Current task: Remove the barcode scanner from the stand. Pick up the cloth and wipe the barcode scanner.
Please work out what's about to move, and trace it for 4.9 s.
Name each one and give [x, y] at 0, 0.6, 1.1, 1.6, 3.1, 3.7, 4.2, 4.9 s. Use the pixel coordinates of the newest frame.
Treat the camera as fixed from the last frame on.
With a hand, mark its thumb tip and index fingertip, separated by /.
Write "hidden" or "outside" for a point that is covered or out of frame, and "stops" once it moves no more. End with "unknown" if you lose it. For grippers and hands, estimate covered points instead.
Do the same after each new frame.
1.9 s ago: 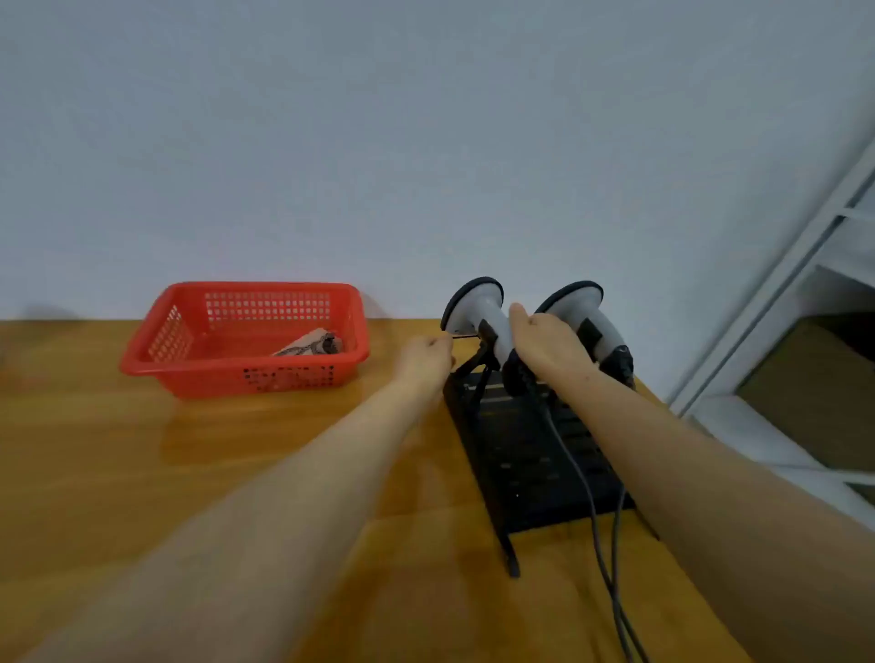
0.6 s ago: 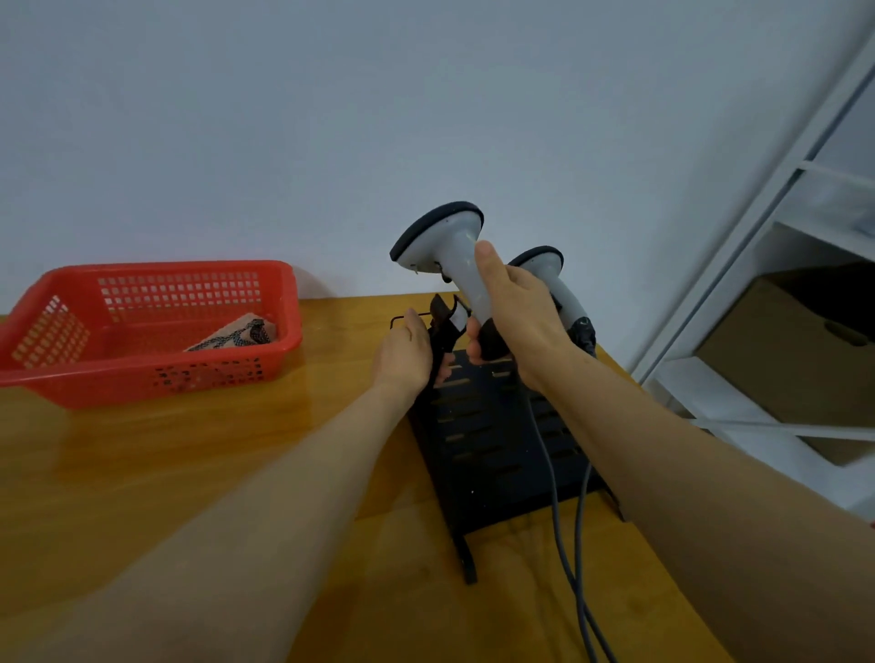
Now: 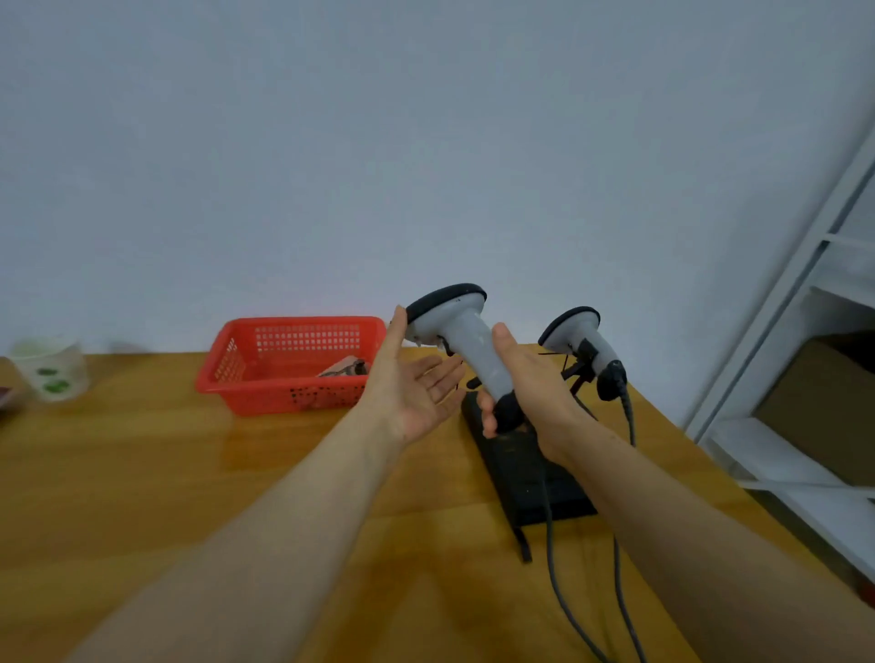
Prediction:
gray and black corded barcode scanner: [468, 335] [377, 420] [384, 439] [427, 469] [423, 483] [390, 420] [299, 426] [278, 384]
left hand: [409, 307]/[454, 354] [335, 377]/[372, 405] [303, 374]/[377, 410] [208, 377]/[336, 386] [229, 371]/[346, 390] [353, 446]/[379, 436] [320, 427]/[320, 438] [290, 385]/[301, 385]
right hand: [495, 321]/[472, 360] [379, 432]/[365, 456] [328, 451]/[333, 448] [389, 524]/[394, 504] [373, 520]/[404, 527] [405, 451]/[381, 439] [329, 462]/[315, 436] [349, 356]/[329, 356]

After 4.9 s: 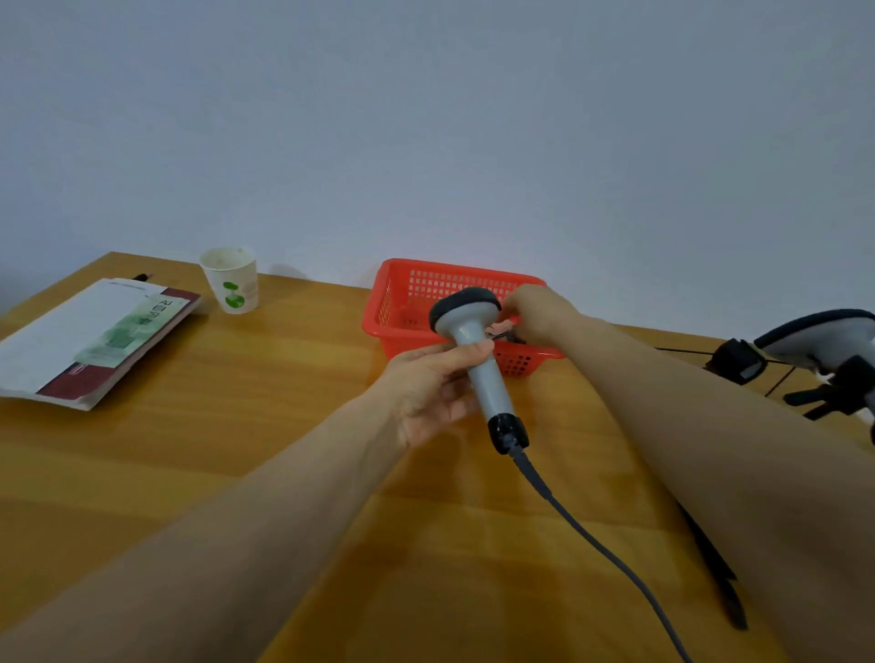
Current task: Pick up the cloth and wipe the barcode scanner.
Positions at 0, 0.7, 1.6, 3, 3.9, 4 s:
gray and black corded barcode scanner: [474, 346] [480, 347] [565, 425] [595, 429] [555, 418] [554, 420]
pink cloth with dark trim: [506, 331] [548, 283] [640, 549] [618, 580] [619, 601] [622, 605]
left hand: [493, 351]/[489, 350] [506, 349]/[494, 348] [627, 437]/[592, 427] [650, 481]/[592, 421] [602, 409]/[587, 408] [598, 406]/[584, 404]
right hand: [523, 322]/[497, 317] [597, 225]/[580, 231] [651, 355]/[642, 369] [639, 412]/[638, 408] [565, 501]/[601, 448] [572, 527]/[605, 466]

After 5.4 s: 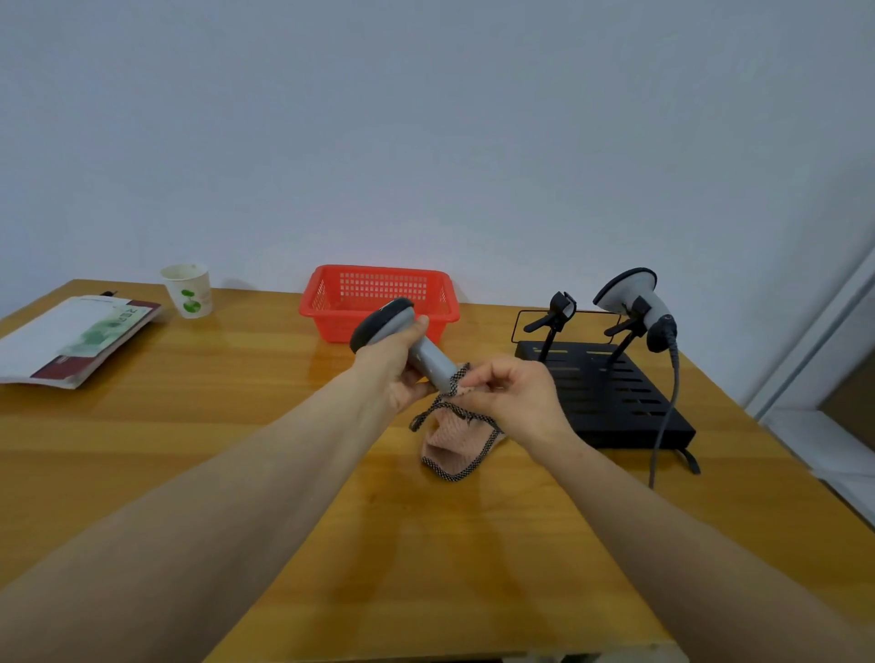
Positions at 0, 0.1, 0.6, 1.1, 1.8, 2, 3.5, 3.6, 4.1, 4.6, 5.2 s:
gray and black corded barcode scanner: [414, 347] [412, 349] [413, 356] [414, 356] [440, 351] [432, 345] [462, 351] [458, 353] [446, 348] [447, 349] [452, 354]
left hand: [436, 320]/[420, 342] [434, 323]/[418, 344] [431, 331]/[417, 352] [434, 334]/[418, 354] [446, 342]/[455, 347] [431, 322]/[451, 337] [461, 336]/[473, 352] [458, 340]/[469, 355] [440, 333]/[456, 352] [436, 334]/[452, 353] [464, 360]/[464, 370]
right hand: [450, 402]/[459, 388] [454, 402]/[466, 386] [481, 382]/[490, 376] [471, 383]/[483, 379] [455, 324]/[444, 322] [441, 342]/[434, 340] [474, 344]/[464, 342] [476, 352]/[470, 350] [453, 369]/[459, 369] [462, 400]/[473, 397] [459, 404]/[468, 401]

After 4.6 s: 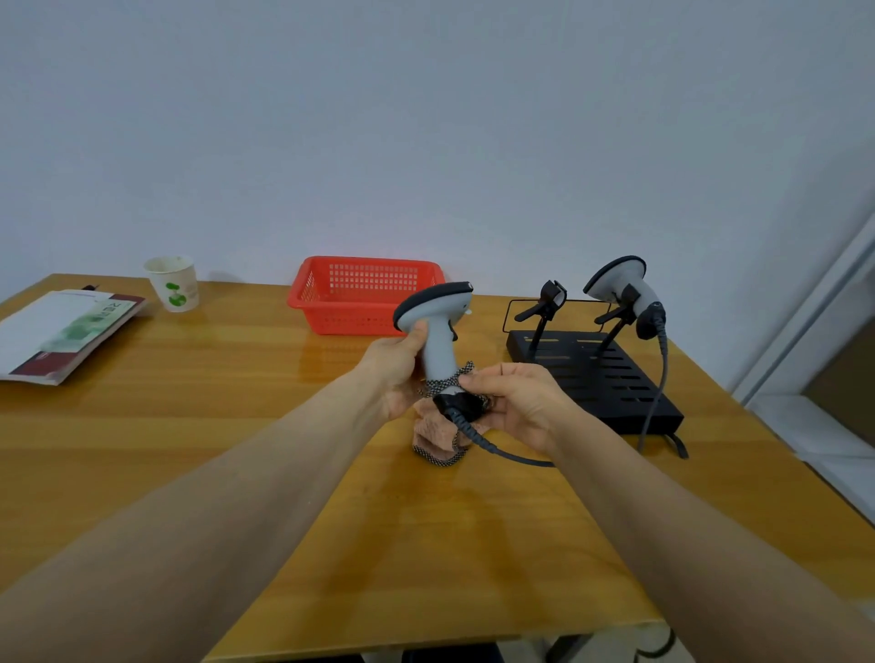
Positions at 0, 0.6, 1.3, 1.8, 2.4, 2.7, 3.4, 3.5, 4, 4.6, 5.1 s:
gray and black corded barcode scanner: [439, 338] [444, 343] [438, 345] [448, 343] [504, 346] [518, 348] [508, 353] [511, 350] [517, 345] [513, 346] [501, 353]
pink cloth with dark trim: [440, 425] [444, 425] [460, 424] [447, 432] [469, 430] [466, 422] [465, 411] [470, 414] [493, 421] [476, 441] [469, 405]
left hand: [427, 323]/[443, 343] [456, 349]/[456, 359] [453, 360]/[451, 355] [466, 358]/[466, 356] [478, 420]/[478, 367] [478, 377]/[458, 397] [491, 357]/[495, 370] [500, 367]/[502, 380] [499, 404]/[502, 424] [492, 393]/[487, 396] [492, 329]/[488, 325]
right hand: [454, 388]/[466, 385] [452, 392]/[461, 389] [467, 377]/[485, 372] [482, 367]/[478, 355] [517, 400]/[510, 383] [512, 396]/[511, 375] [542, 324]/[498, 368] [546, 325]/[506, 360] [534, 326]/[514, 361] [534, 326]/[511, 365] [516, 326]/[496, 369]

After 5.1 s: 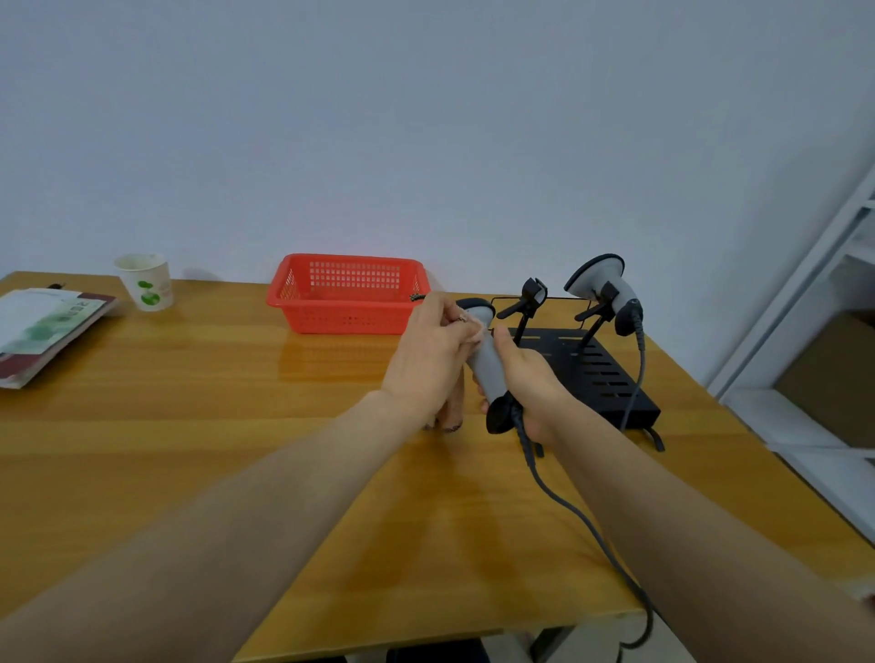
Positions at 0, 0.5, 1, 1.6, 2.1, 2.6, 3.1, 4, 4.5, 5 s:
gray and black corded barcode scanner: [483, 350] [491, 342] [484, 341] [483, 337] [497, 324] [490, 324] [482, 320] [466, 337] stops
pink cloth with dark trim: [451, 402] [450, 402] [436, 412] [437, 411] [470, 424] [457, 419] [440, 405] [439, 403] [433, 407] [435, 411]
left hand: [473, 327]/[469, 323] [471, 326]/[468, 331] [455, 333]/[450, 332] [461, 346]/[461, 339] [491, 364]/[500, 367] [467, 376]/[472, 380] [418, 336]/[428, 344] [435, 325]/[438, 317] [431, 323]/[434, 323] [442, 330]/[448, 324]
right hand: [497, 323]/[478, 366] [508, 322]/[482, 361] [496, 320]/[472, 360] [491, 317]/[474, 354] [499, 309]/[482, 340] [494, 318]/[480, 344] [492, 314]/[477, 341] [468, 329]/[457, 354] [462, 332]/[453, 359] [470, 329]/[460, 353]

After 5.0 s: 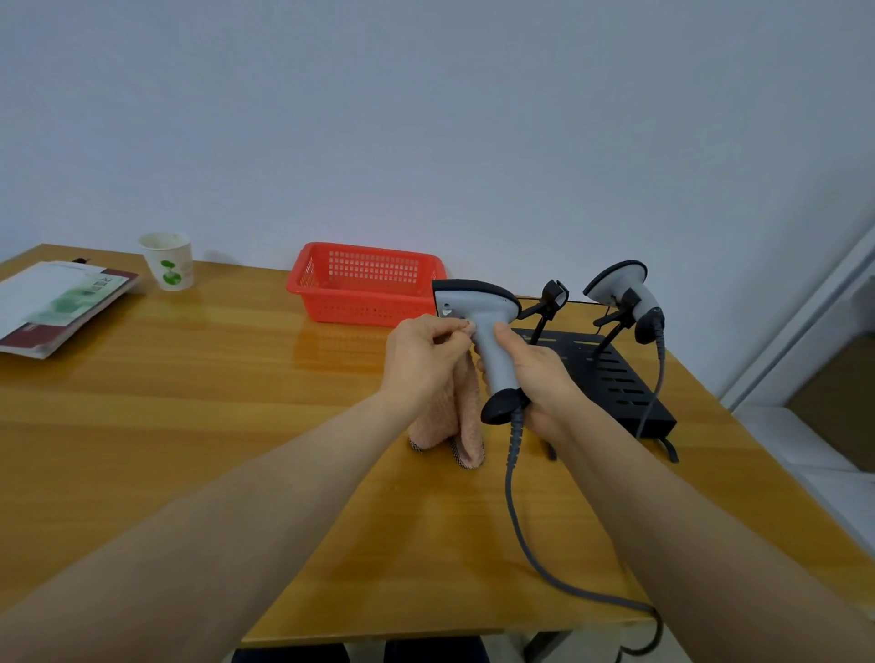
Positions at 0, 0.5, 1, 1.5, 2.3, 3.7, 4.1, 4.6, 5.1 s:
gray and black corded barcode scanner: [489, 335] [487, 335] [481, 338] [502, 345] [512, 334] [492, 328] [438, 352] [395, 353] [402, 336]
pink cloth with dark trim: [453, 406] [459, 402] [455, 402] [462, 397] [472, 434] [454, 461] [454, 461] [457, 456] [479, 402]
left hand: [465, 326]/[471, 320] [458, 342]/[466, 338] [452, 348]/[463, 351] [475, 328]/[474, 320] [504, 369]/[512, 362] [478, 334]/[484, 346] [467, 347]/[450, 363] [412, 372]/[413, 367] [430, 346]/[424, 349]
right hand: [492, 326]/[481, 350] [492, 329]/[477, 354] [483, 329]/[482, 362] [511, 344]/[480, 369] [518, 329]/[491, 348] [504, 316]/[487, 342] [490, 315]/[442, 346] [474, 417]/[489, 417] [473, 316]/[476, 331]

